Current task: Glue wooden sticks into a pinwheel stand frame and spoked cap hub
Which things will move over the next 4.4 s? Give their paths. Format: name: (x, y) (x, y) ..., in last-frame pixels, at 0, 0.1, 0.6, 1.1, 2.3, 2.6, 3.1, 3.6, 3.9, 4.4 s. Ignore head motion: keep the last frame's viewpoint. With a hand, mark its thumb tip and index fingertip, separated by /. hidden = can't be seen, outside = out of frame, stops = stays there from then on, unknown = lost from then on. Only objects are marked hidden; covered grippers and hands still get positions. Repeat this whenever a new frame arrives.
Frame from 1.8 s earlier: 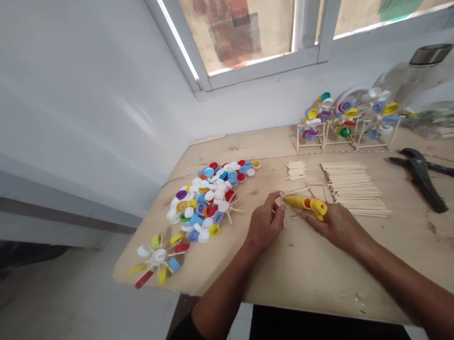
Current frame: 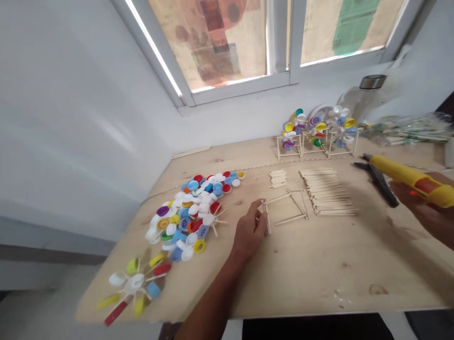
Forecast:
yellow hot glue gun: (415, 180) (429, 184) (409, 174) hidden (397, 176) stops
right hand: (393, 191)/(405, 189) (412, 192)/(422, 185) (416, 183)/(417, 178) unknown

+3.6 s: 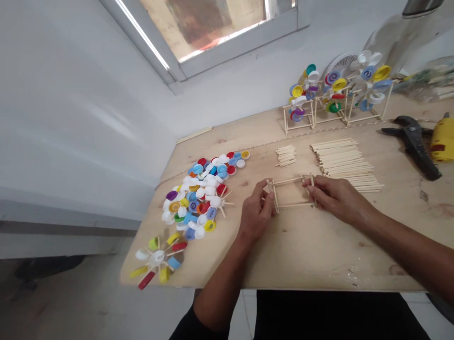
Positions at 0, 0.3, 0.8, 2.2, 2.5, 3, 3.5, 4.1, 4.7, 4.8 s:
right hand: (308, 188)/(305, 193) (308, 189)/(307, 195) (309, 189)/(312, 196) (321, 183)/(310, 174) (327, 184)/(308, 170) (323, 187)/(310, 159) (322, 188)/(307, 162) stops

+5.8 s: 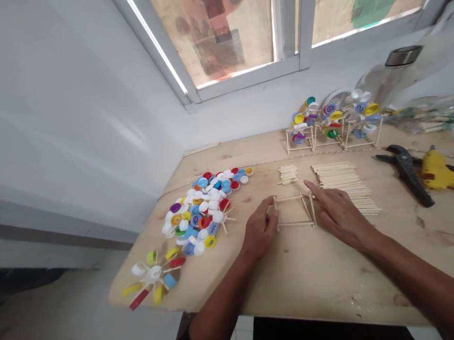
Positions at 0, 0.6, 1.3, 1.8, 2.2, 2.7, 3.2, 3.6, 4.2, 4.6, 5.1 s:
left hand: (275, 214)/(276, 200) (276, 213)/(277, 201) (276, 212)/(277, 201) (276, 213)/(277, 200) (276, 213)/(277, 201) (276, 213)/(277, 200) (276, 214)/(275, 200) (274, 213)/(272, 199) (274, 220)/(272, 203) (273, 231)/(267, 211) (274, 232)/(268, 211)
right hand: (321, 209)/(306, 184) (320, 209)/(305, 184) (319, 209)/(305, 184) (319, 209)/(305, 185) (319, 209)/(305, 184) (319, 209)/(304, 184) (325, 207)/(310, 182) (330, 206)/(312, 180) (334, 211)/(313, 186) (336, 227)/(321, 199) (333, 227)/(319, 201)

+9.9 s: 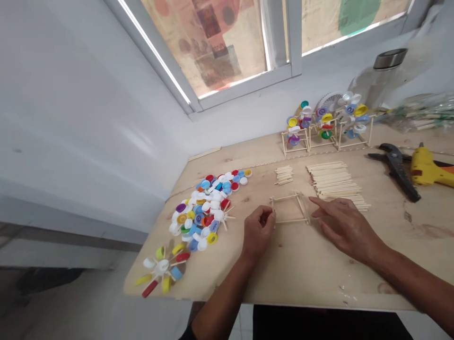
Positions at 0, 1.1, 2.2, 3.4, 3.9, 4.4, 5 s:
left hand: (275, 215)/(274, 217) (268, 214)/(269, 211) (260, 211)/(266, 208) (255, 210)/(261, 211) (294, 230)/(298, 225) (312, 249)/(320, 258) (310, 251)/(317, 256)
right hand: (323, 221)/(310, 198) (342, 200)/(334, 185) (342, 200)/(339, 203) (336, 203)/(331, 201) (325, 223)/(329, 232) (316, 246)/(319, 252) (314, 250)/(317, 254)

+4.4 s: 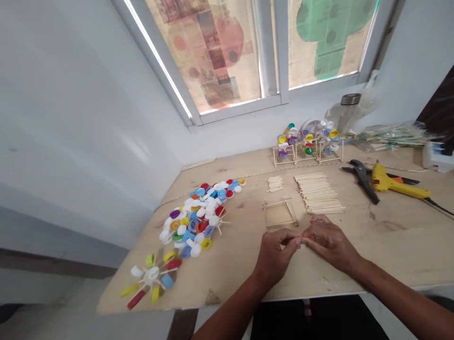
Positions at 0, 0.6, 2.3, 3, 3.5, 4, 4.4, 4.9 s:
bottle cap pinwheel with stick spokes: (152, 276) (152, 276) (152, 276) (157, 275) (160, 274) (129, 297) (244, 248) (279, 254)
left hand: (300, 240)/(306, 248) (298, 242)/(304, 247) (180, 286)/(184, 287) (155, 281)/(154, 272) (157, 276)/(161, 272) (123, 301)/(116, 293) (238, 247)/(238, 242) (274, 249)/(275, 250)
right hand: (303, 240)/(305, 245) (301, 243)/(304, 247) (308, 240)/(304, 237) (309, 241)/(306, 237) (308, 241)/(304, 236) (308, 238)/(304, 236) (316, 237)/(308, 234) (304, 257)/(295, 252)

